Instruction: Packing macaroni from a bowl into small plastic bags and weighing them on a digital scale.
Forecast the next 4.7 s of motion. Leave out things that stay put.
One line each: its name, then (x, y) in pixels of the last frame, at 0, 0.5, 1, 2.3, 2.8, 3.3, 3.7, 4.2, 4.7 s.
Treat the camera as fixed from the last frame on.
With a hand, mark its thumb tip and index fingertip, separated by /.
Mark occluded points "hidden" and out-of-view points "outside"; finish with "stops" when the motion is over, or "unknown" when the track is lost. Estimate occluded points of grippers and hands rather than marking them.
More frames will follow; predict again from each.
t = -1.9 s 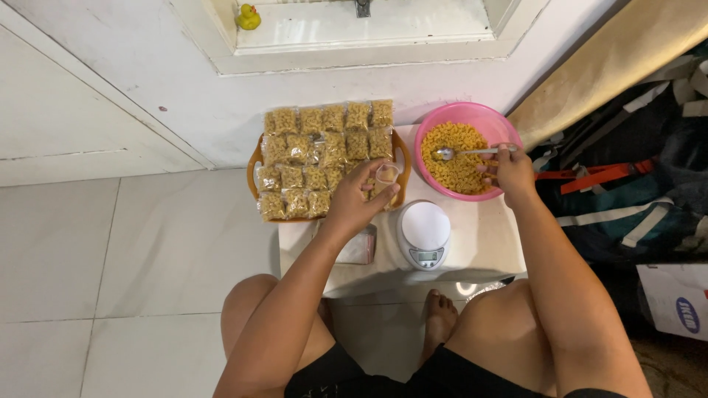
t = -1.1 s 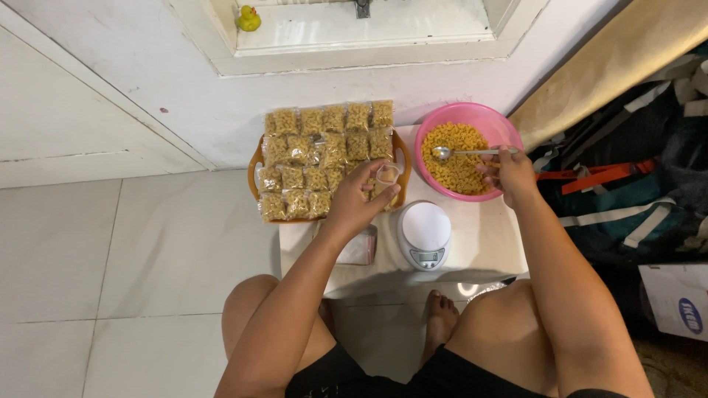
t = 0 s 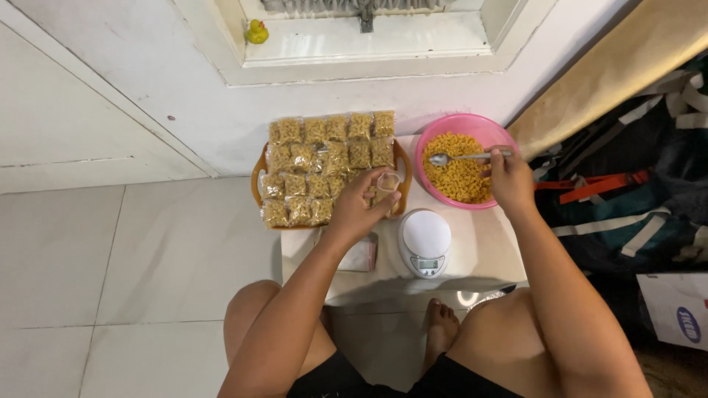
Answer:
right hand: (495, 152)/(484, 153) (489, 155)/(478, 157) (496, 157)/(486, 158) (493, 155)/(486, 155) (493, 156)/(484, 157) (492, 157)/(483, 159) (493, 157)/(483, 159) (496, 158)/(485, 159) (515, 142)/(500, 144)

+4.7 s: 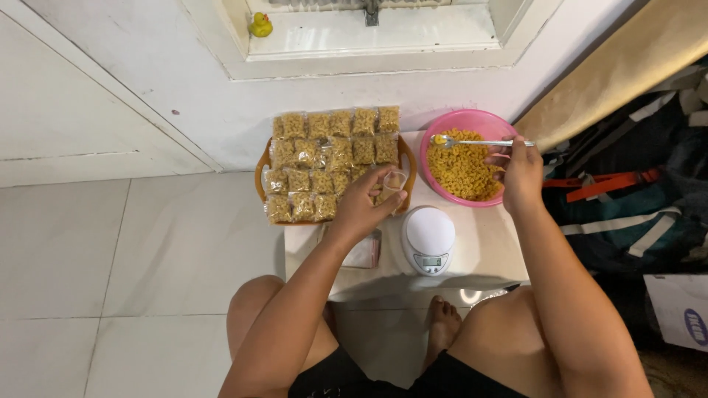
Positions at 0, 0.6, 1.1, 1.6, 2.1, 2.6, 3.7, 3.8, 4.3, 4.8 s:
long metal spoon: (480, 143) (461, 160) (475, 155) (476, 155) (474, 158) (477, 157) (480, 143) (475, 147) (476, 146) (473, 163)
right hand: (521, 139)/(505, 140) (498, 162)/(478, 160) (503, 151)/(491, 152) (498, 150)/(488, 152) (504, 153)/(492, 155) (508, 153)/(494, 155) (520, 141)/(503, 140) (518, 142)/(501, 143) (518, 142)/(501, 141) (500, 153)/(489, 157)

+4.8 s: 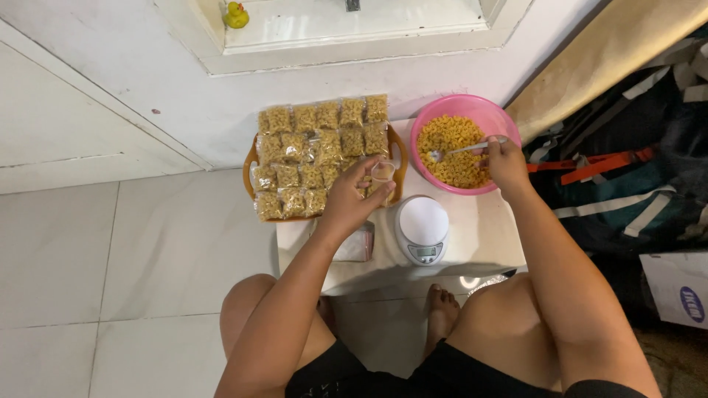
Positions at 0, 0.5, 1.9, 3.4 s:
long metal spoon: (465, 149) (468, 148) (439, 158) (467, 147)
right hand: (491, 138)/(481, 142) (498, 138)/(485, 143) (476, 153)/(460, 155) (496, 138)/(483, 143)

